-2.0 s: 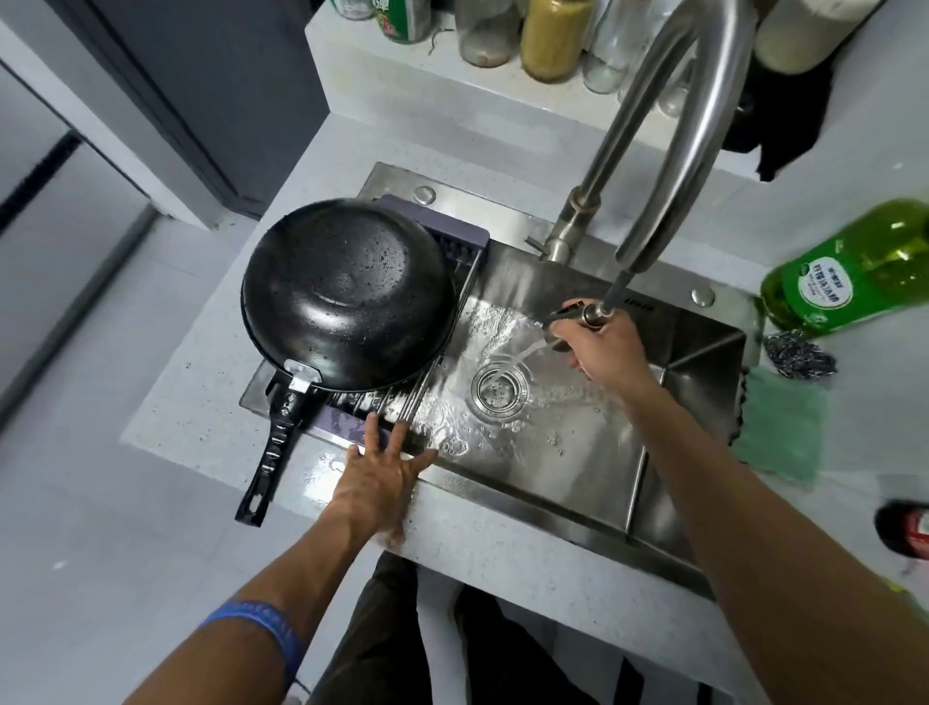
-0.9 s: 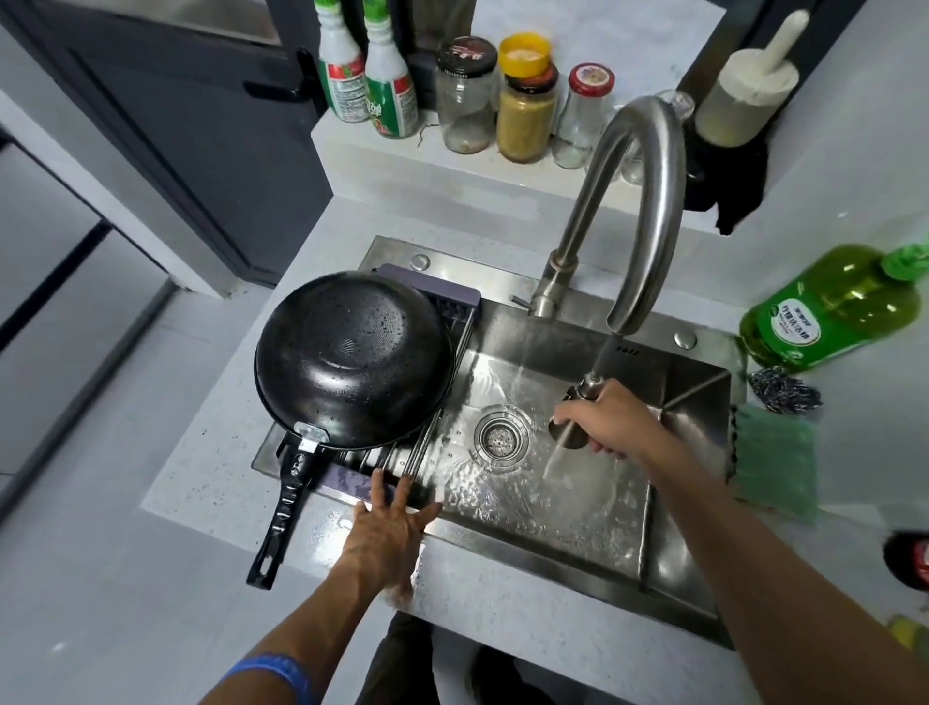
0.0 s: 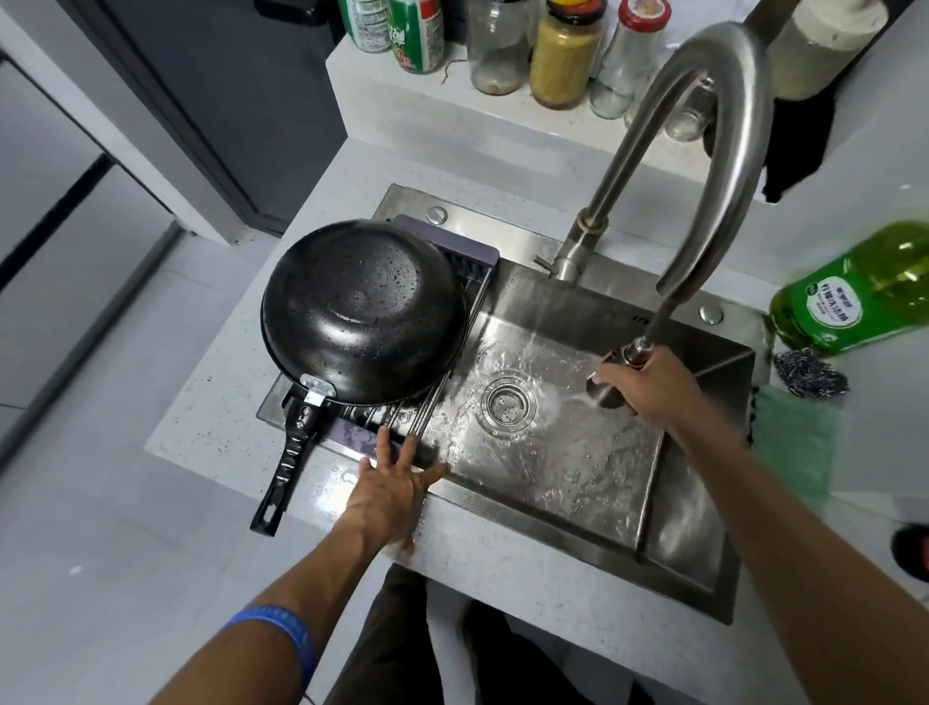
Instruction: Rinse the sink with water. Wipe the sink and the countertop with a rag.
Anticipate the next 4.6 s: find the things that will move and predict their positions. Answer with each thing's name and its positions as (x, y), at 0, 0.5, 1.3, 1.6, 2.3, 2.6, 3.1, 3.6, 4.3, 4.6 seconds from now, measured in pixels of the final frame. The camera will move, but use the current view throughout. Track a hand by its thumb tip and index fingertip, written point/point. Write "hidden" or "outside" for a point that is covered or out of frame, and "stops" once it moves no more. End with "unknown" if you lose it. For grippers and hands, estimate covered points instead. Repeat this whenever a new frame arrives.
steel faucet with pull-out spray head: (620, 371) (605, 345) (699, 384) (625, 381) (614, 380) (623, 385) (601, 385) (604, 359) (609, 319) (600, 327)
left hand: (412, 486)/(445, 453) (418, 497)/(445, 454) (413, 493)/(445, 453) (406, 493)/(444, 454) (406, 488)/(445, 455) (409, 517)/(445, 454) (414, 489)/(444, 453) (414, 499)/(440, 451) (470, 479)/(481, 424) (508, 496)/(523, 452)
right hand: (592, 372)/(600, 385) (585, 353)/(588, 359) (665, 387)/(679, 402) (599, 388)/(612, 403) (586, 382)/(596, 396) (593, 384)/(598, 395) (583, 383)/(589, 396) (579, 362)/(590, 381) (594, 281)/(606, 314) (659, 411)/(653, 408)

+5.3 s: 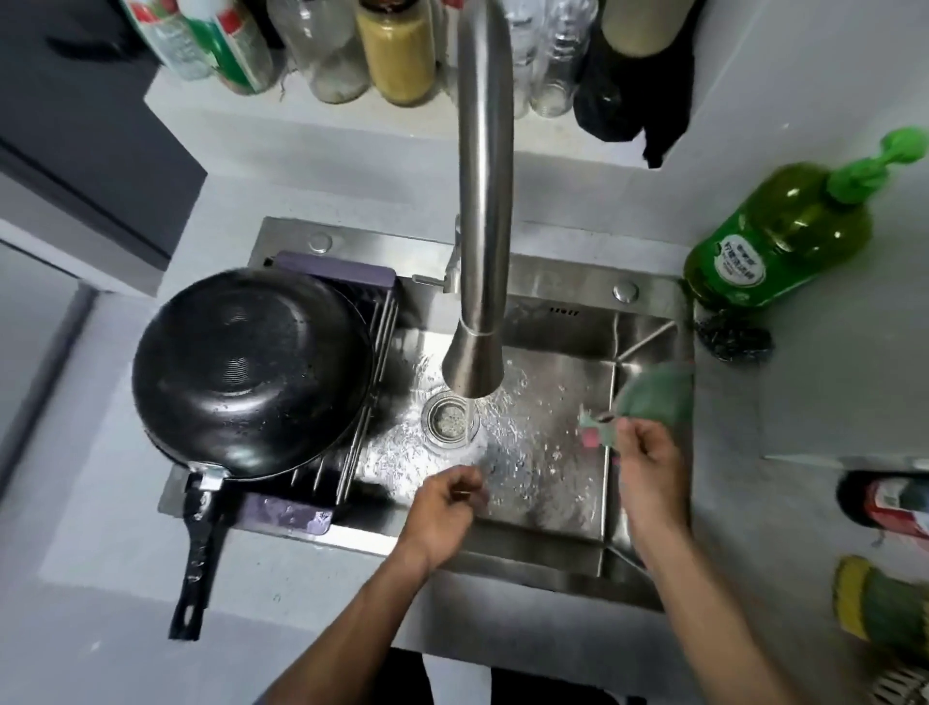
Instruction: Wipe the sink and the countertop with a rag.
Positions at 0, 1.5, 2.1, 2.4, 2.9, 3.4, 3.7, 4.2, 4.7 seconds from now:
green and pink rag: (646, 403) hidden hidden hidden (522, 448) (613, 483) (691, 492) (628, 526) (598, 592)
left hand: (475, 494)/(483, 483) (478, 407)/(499, 411) (477, 409)/(487, 419) (466, 402)/(479, 404) (517, 449)/(529, 448) (627, 516)/(617, 416) (650, 456)/(658, 453) (620, 461)/(625, 463) (592, 502)/(599, 505)
right hand: (612, 425)/(603, 431) (477, 395)/(465, 406) (484, 394)/(462, 403) (473, 412)/(458, 411) (531, 422)/(526, 445) (643, 420)/(597, 400) (744, 429)/(687, 403) (691, 530)/(639, 502) (647, 565)/(652, 552)

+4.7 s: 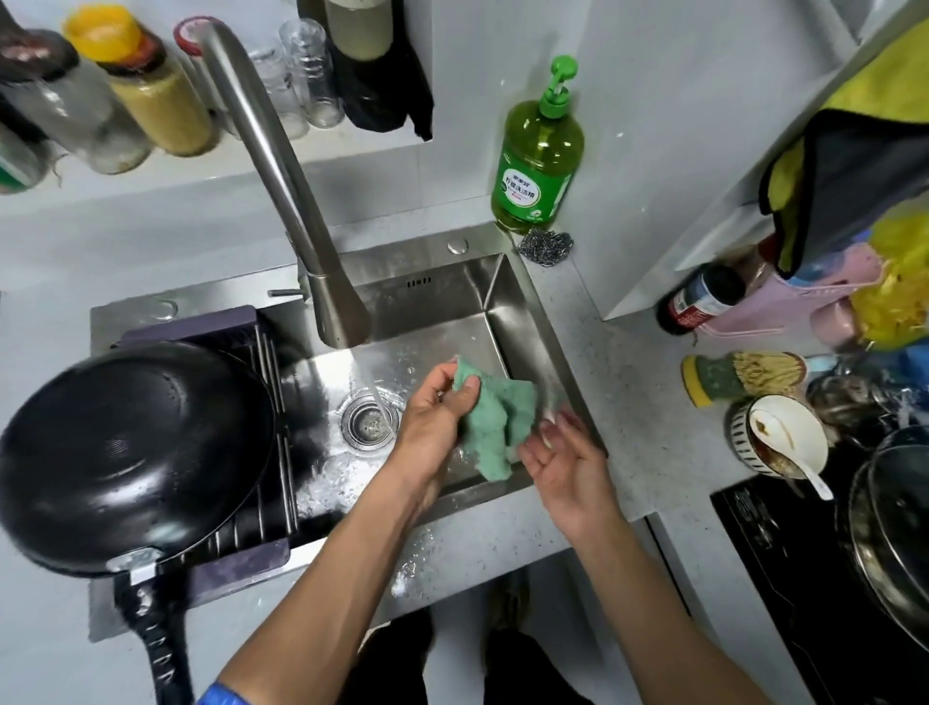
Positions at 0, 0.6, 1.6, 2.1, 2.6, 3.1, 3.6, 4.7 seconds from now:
green and pink rag: (495, 416) (631, 437) (605, 470) (446, 535) (237, 618) (124, 675) (120, 659) (22, 589)
left hand: (480, 380)/(484, 377) (590, 413)/(588, 409) (400, 562)/(408, 547) (235, 656)/(235, 634) (182, 692)/(150, 694) outside outside/(159, 677) (5, 640)/(9, 588)
right hand: (548, 417)/(549, 408) (668, 452)/(682, 432) (586, 481)/(595, 441) (426, 549)/(428, 503) (186, 646)/(206, 581) (156, 670)/(176, 645) (148, 682)/(174, 650) (45, 650)/(30, 630)

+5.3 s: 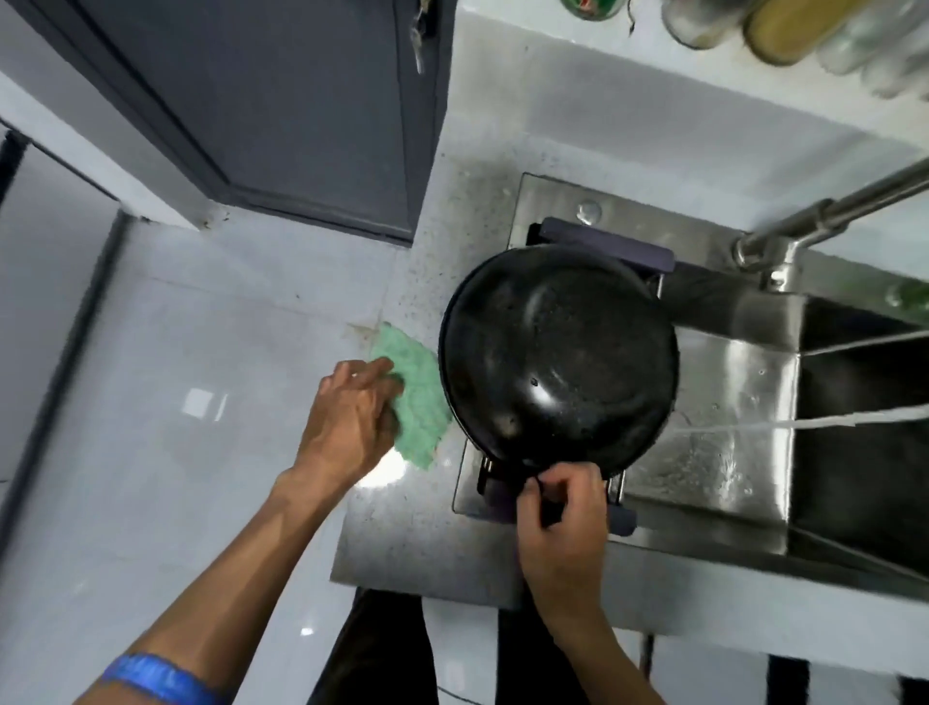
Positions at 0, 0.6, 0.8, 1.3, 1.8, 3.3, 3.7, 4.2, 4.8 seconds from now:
green and pink rag: (411, 392) (423, 404) (437, 406) (440, 392) (442, 356) (473, 182) (490, 148) (583, 170) (697, 206)
black wok: (559, 363) (581, 364) (602, 366) (645, 329) (634, 349) (551, 381) stops
left hand: (384, 414)/(395, 389) (436, 430)/(431, 386) (471, 457)/(476, 410) (460, 435)/(452, 383) (455, 396)/(453, 348) (465, 255)/(464, 190) (478, 252)/(477, 178) (537, 220)/(526, 184) (567, 242)/(576, 195)
right hand: (532, 483)/(544, 482) (556, 494)/(601, 491) (589, 504)/(633, 501) (616, 472)/(658, 465) (596, 488)/(638, 483) (482, 237)/(472, 211) (499, 206)/(482, 163) (617, 196)/(615, 196) (638, 239)/(651, 186)

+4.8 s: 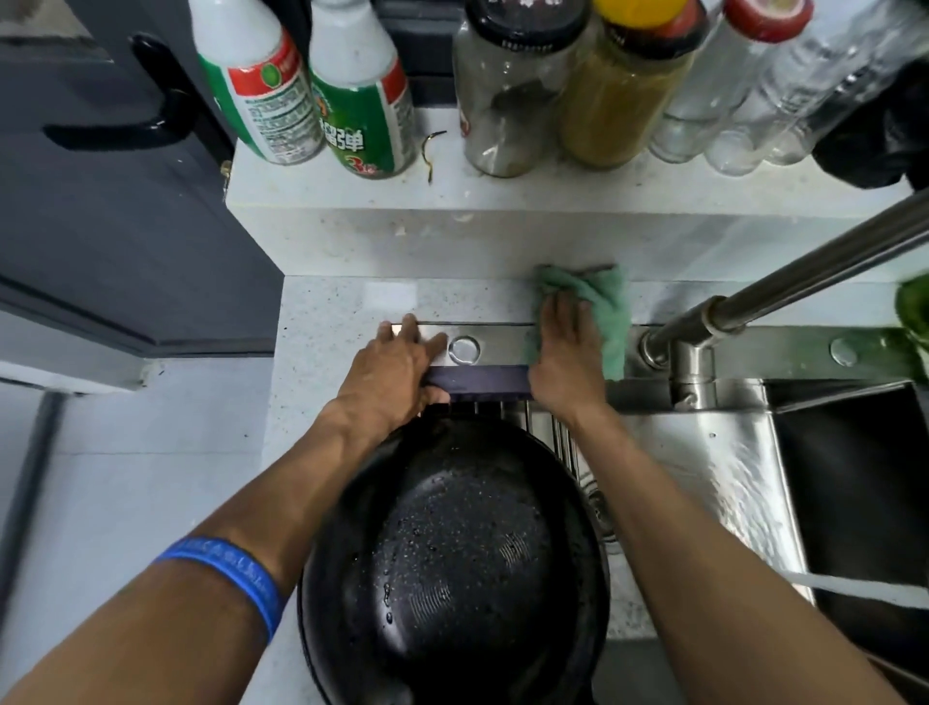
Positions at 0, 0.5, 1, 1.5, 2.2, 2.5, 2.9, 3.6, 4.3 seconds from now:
steel faucet with pull-out spray head: hidden outside outside outside (852, 588) (832, 596) stops
green and pink rag: (584, 313) (587, 345) (672, 563) outside outside (759, 339) (817, 326) (848, 336) (848, 327)
steel wool scourer: hidden outside outside outside outside outside outside outside (823, 338)
left hand: (443, 393)/(443, 335) (446, 382)/(438, 342) (593, 590)/(620, 568) outside outside (807, 512)/(768, 462) (773, 462)/(762, 422) (872, 413)/(849, 356) (773, 350)/(772, 336)
right hand: (532, 360)/(530, 298) (577, 362)/(561, 357) (729, 562)/(691, 539) outside outside (741, 359)/(712, 346) (791, 346)/(798, 304) outside (819, 348)/(812, 304)

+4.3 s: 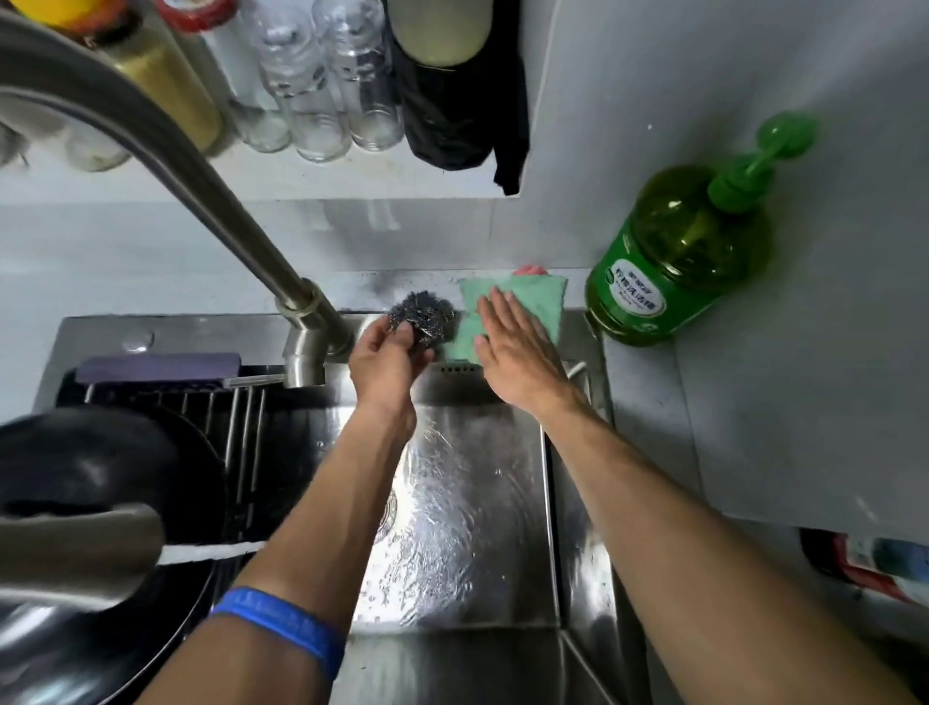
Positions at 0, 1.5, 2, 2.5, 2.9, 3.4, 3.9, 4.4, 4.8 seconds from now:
steel faucet with pull-out spray head: (80, 555) (80, 555) (80, 555) (80, 555) (80, 555) (80, 555) (298, 515) (359, 472) (359, 472)
green and pink rag: (511, 311) (630, 306) (653, 485) (637, 478) (640, 495) (427, 629) (368, 609) (341, 557) (338, 550)
steel wool scourer: (421, 318) hidden (441, 322) (488, 331) (647, 377) (635, 378) stops
green dish soap pump bottle: (675, 254) (582, 231) (685, 263) (668, 258) stops
left hand: (408, 333)/(400, 319) (608, 170)/(585, 145) (746, 236)/(697, 161) (480, 353)/(492, 317) (636, 416)/(614, 358) outside/(139, 673) (248, 639)/(242, 551) (333, 525)/(355, 513) (339, 539)/(361, 529)
right hand: (476, 332)/(483, 290) (577, 329)/(600, 283) (603, 530)/(642, 464) (608, 510)/(613, 453) (609, 524)/(597, 474) (452, 598)/(437, 567) (338, 623)/(338, 565) (340, 511)/(338, 511) (320, 518)/(337, 521)

